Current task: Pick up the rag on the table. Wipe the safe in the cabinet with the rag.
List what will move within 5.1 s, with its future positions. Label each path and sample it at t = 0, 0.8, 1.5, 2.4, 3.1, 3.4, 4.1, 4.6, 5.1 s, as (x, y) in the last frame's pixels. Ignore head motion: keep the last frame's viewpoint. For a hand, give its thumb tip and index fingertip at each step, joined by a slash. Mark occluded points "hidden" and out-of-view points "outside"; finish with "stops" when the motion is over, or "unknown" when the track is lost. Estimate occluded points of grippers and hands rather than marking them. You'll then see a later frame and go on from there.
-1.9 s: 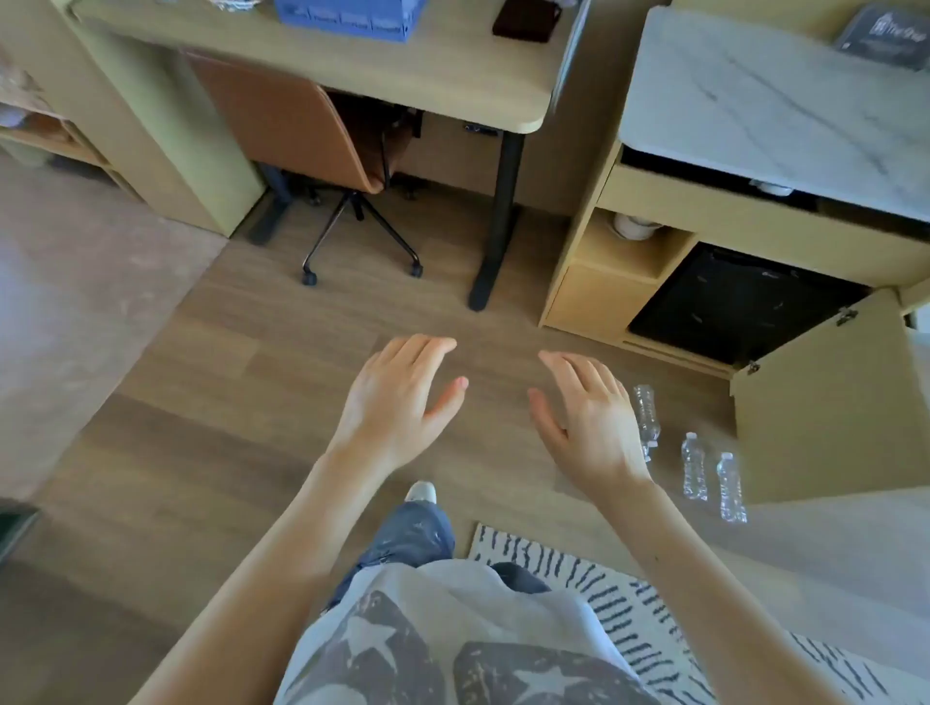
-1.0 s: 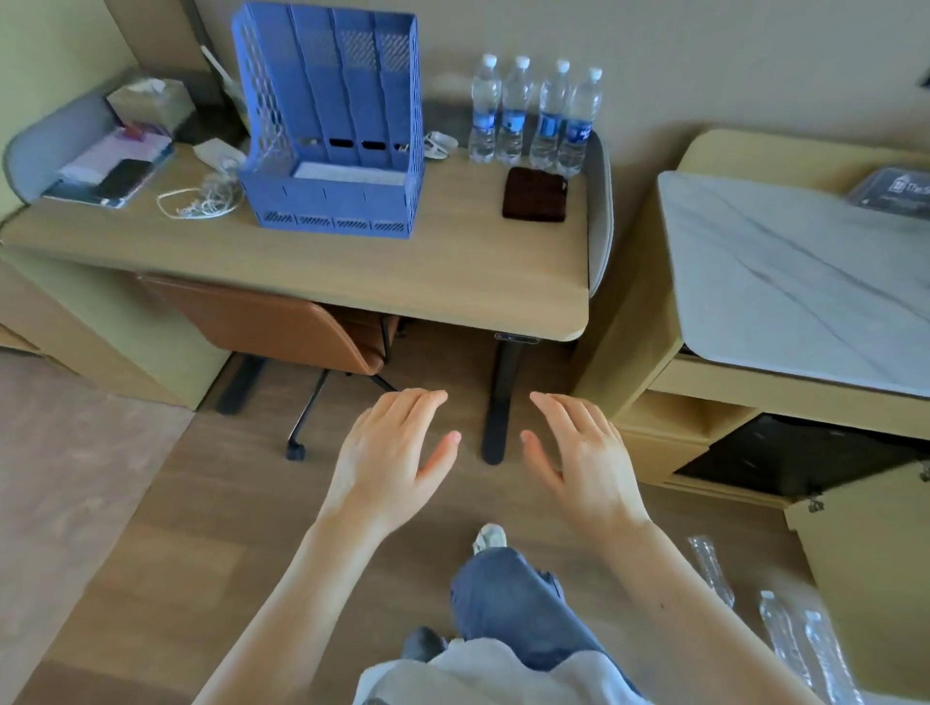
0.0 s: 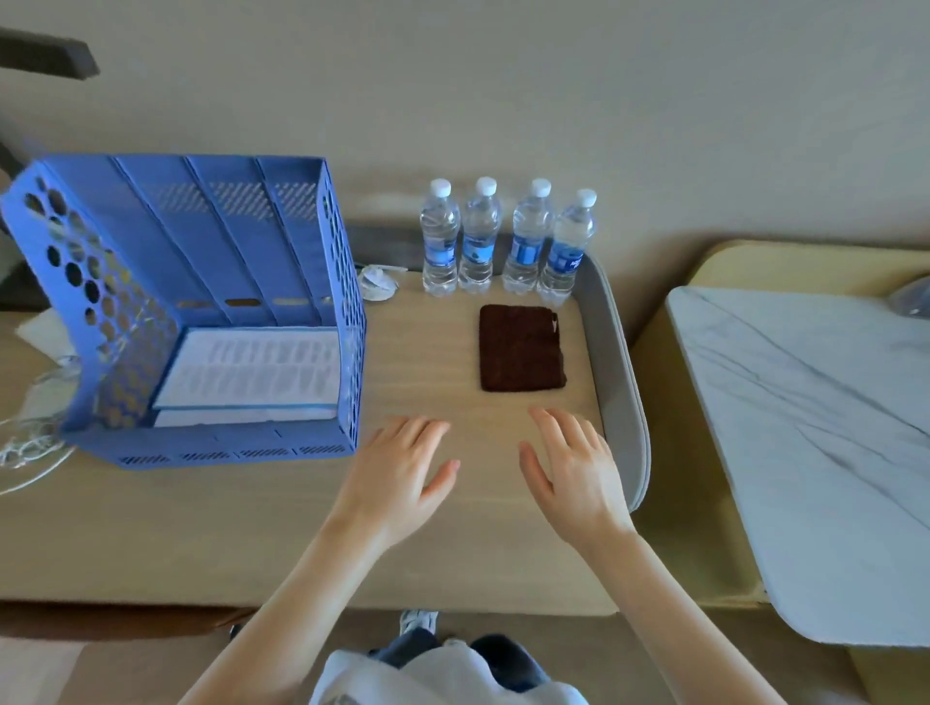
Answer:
dark brown rag: (522, 347) (514, 348) (517, 347) (544, 449) (598, 534) (637, 676) outside hidden hidden
left hand: (454, 461)/(441, 439) (468, 351)/(470, 330) (459, 370)/(459, 351) (458, 430)/(458, 402) (500, 489)/(506, 453) (536, 573)/(546, 535) outside outside outside
right hand: (529, 444)/(537, 416) (520, 350)/(540, 325) (518, 350)/(532, 326) (540, 432)/(566, 398) (591, 515)/(626, 482) (636, 652)/(696, 641) outside unknown

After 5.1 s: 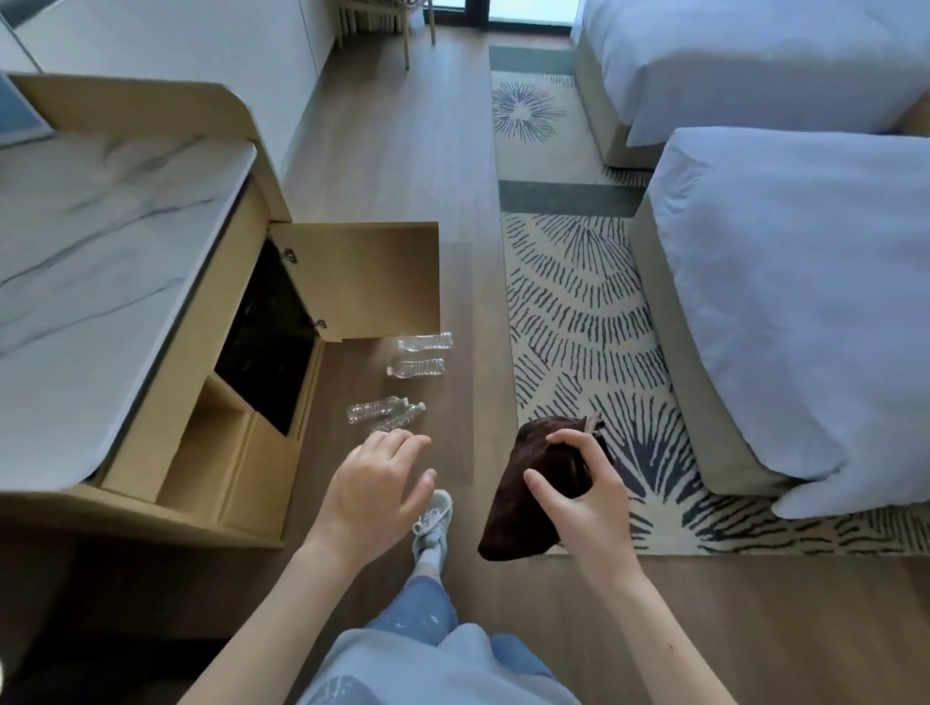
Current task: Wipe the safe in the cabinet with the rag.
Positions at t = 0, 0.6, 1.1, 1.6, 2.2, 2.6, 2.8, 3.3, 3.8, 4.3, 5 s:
dark brown rag: (533, 487) (501, 223) (467, 129) (381, 105) (311, 186) (269, 204) (280, 244) (317, 331) (323, 374) (314, 348) (272, 321)
left hand: (427, 473)/(424, 448) (412, 214)/(407, 211) (399, 158)/(391, 166) (350, 161)/(335, 176) (305, 252)/(288, 263) (252, 238)/(231, 254) (274, 264)/(243, 270) (318, 348)/(299, 345) (322, 389)/(310, 386) (282, 371)/(259, 370) (227, 362)/(206, 355)
right hand: (528, 476)/(544, 444) (495, 219)/(508, 194) (461, 131)/(462, 104) (377, 111)/(363, 82) (308, 192)/(285, 171) (271, 208)/(246, 189) (282, 235)/(258, 218) (318, 324)/(303, 316) (322, 372)/(311, 366) (311, 351)/(298, 339) (267, 313)/(264, 310)

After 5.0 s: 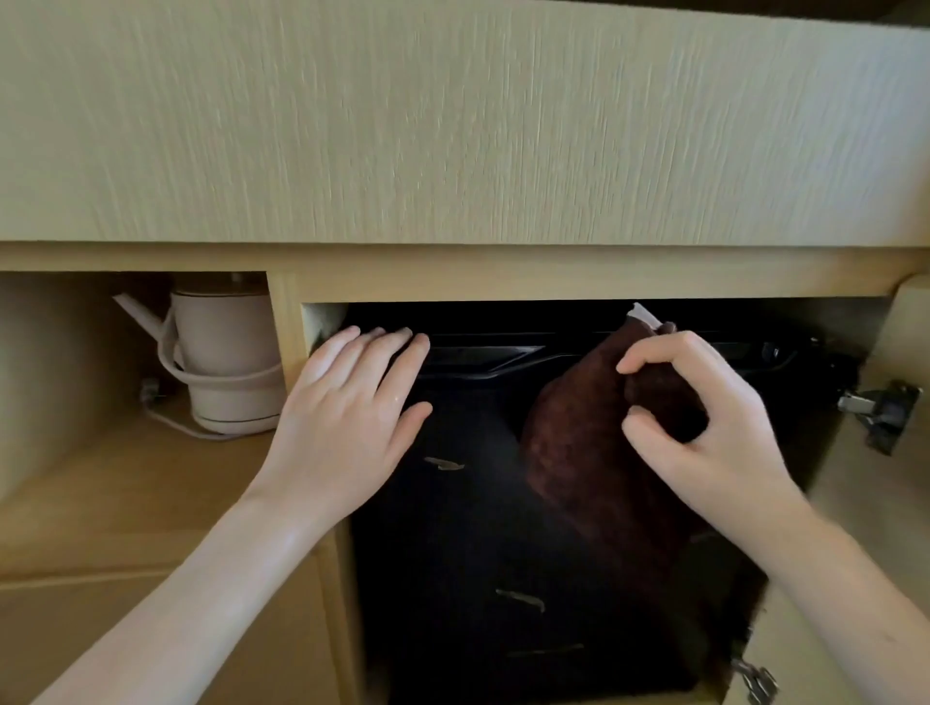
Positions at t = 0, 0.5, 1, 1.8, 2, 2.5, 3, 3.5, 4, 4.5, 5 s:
dark brown rag: (610, 436) (565, 414) (540, 460) (512, 471) (435, 473) (449, 465) (480, 453) (511, 453) (565, 450) (725, 449) (719, 456)
left hand: (417, 391)/(406, 333) (404, 403)/(405, 343) (388, 422)/(397, 361) (385, 420)/(394, 360) (383, 420)/(394, 362) (373, 418)/(394, 361) (348, 412)/(393, 362) (403, 417)/(423, 348) (499, 429)/(526, 366) (529, 430)/(555, 348) (569, 433)/(591, 341)
right hand: (627, 410)/(620, 378) (519, 399)/(582, 375) (508, 484)/(520, 448) (484, 447)/(516, 404) (407, 467)/(420, 429) (423, 467)/(436, 417) (450, 449)/(472, 394) (487, 446)/(502, 391) (540, 454)/(558, 397) (704, 432)/(732, 390) (708, 437)/(737, 391)

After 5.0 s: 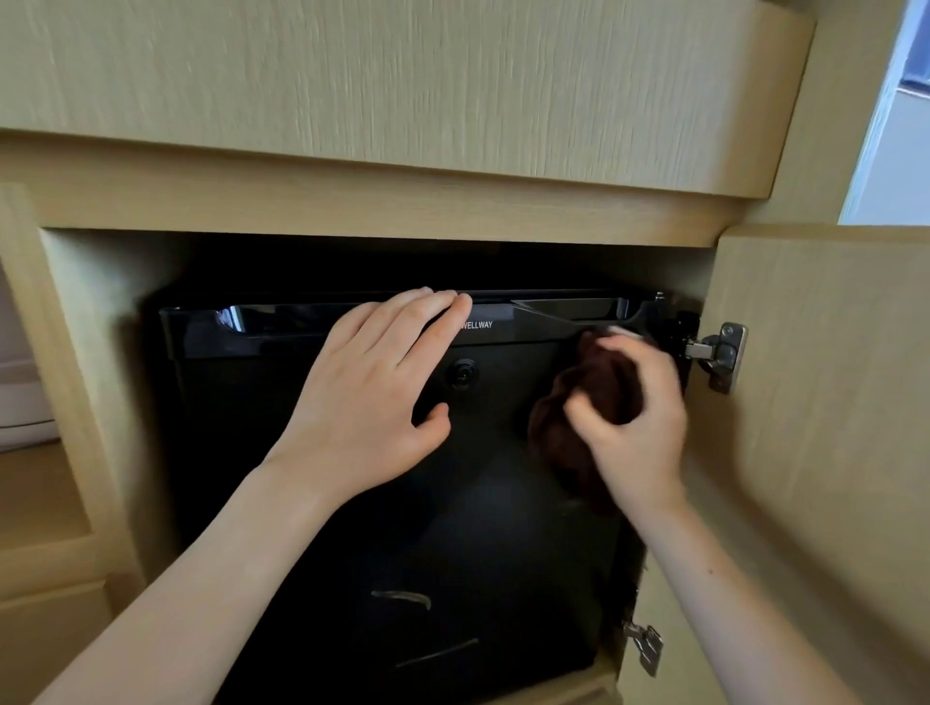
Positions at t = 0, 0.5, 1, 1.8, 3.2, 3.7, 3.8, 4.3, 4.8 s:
dark brown rag: (589, 410) (547, 426) (540, 450) (605, 479) (590, 481) (593, 456) (587, 422) (595, 471) (578, 536)
left hand: (437, 397)/(454, 295) (430, 401)/(451, 299) (415, 416)/(426, 334) (402, 451)/(398, 360) (403, 450)/(398, 361) (401, 450)/(396, 361) (401, 452)/(397, 364) (400, 451)/(395, 363) (381, 471)/(390, 393)
right hand: (578, 393)/(600, 343) (527, 417)/(543, 363) (516, 457)/(530, 401) (600, 454)/(629, 413) (604, 457)/(637, 431) (603, 420)/(639, 396) (599, 388)/(639, 362) (616, 426)/(649, 418) (586, 497)/(626, 481)

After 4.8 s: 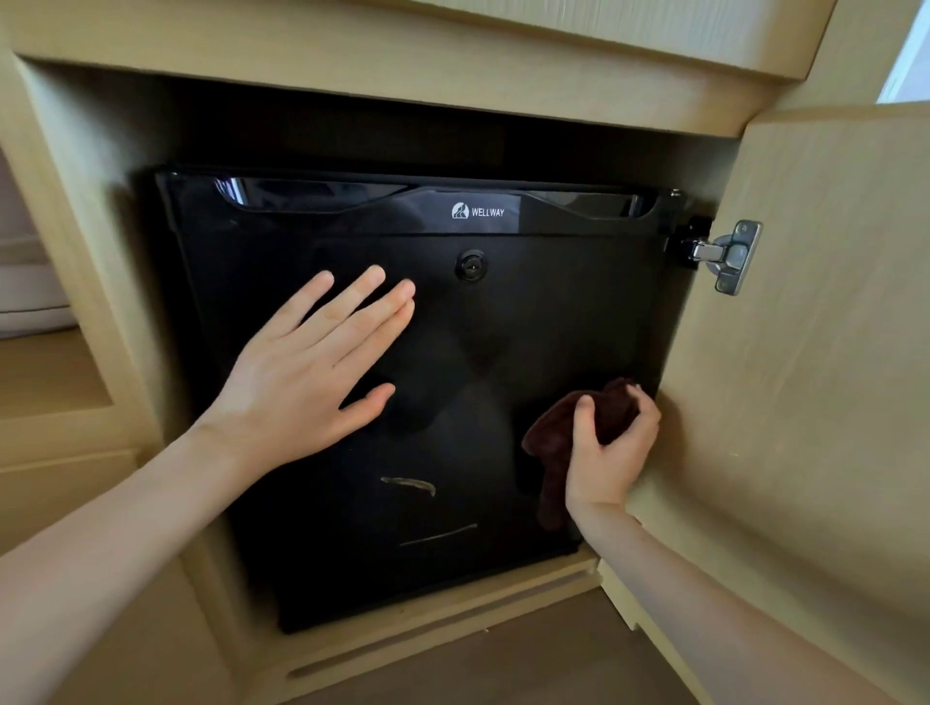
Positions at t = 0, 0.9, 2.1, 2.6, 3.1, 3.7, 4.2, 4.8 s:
dark brown rag: (574, 436) (408, 472) (489, 377) (433, 404) (412, 430) (402, 459) (398, 417) (394, 419)
left hand: (389, 364)/(398, 285) (353, 397)/(379, 329) (295, 433)/(317, 337) (266, 438)/(287, 335) (266, 438)/(287, 335) (265, 441)/(285, 337) (257, 443)/(286, 340) (252, 439)/(282, 342)
right hand: (584, 400)/(622, 386) (370, 470)/(376, 429) (450, 369)/(495, 319) (389, 399)/(424, 342) (370, 416)/(390, 374) (357, 462)/(370, 417) (355, 411)/(372, 366) (350, 412)/(372, 368)

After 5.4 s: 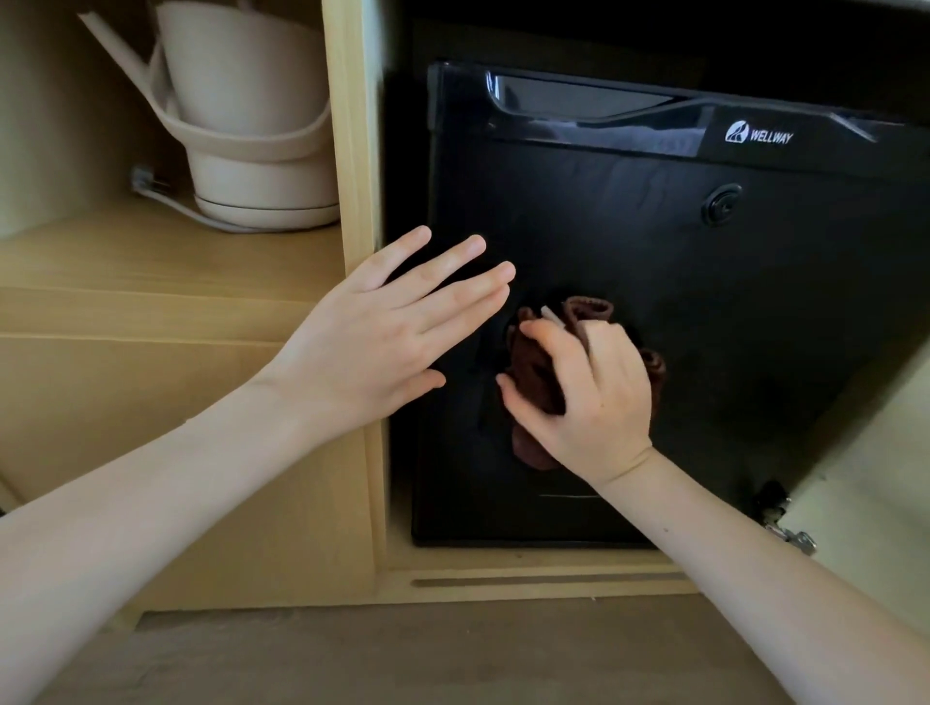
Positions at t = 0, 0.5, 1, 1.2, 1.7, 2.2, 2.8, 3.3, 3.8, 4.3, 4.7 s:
dark brown rag: (558, 375) (534, 393) (525, 420) (577, 401) (563, 444) (542, 462) (583, 466) (590, 471) (566, 470) (511, 481) (480, 518)
left hand: (438, 361)/(497, 267) (434, 360)/(497, 268) (431, 360)/(499, 268) (433, 361)/(496, 268) (452, 381)/(515, 287) (453, 384)/(520, 291) (450, 382)/(519, 291) (447, 383)/(516, 288) (449, 383)/(518, 294) (454, 379)/(522, 302) (445, 418)/(498, 367)
right hand: (507, 359)/(532, 318) (489, 373)/(506, 337) (473, 411)/(480, 370) (547, 375)/(585, 343) (554, 409)/(602, 397) (536, 427)/(586, 418) (606, 433)/(650, 434) (625, 439)/(663, 440) (602, 440)/(640, 446) (520, 444)/(565, 442) (468, 486)/(515, 477)

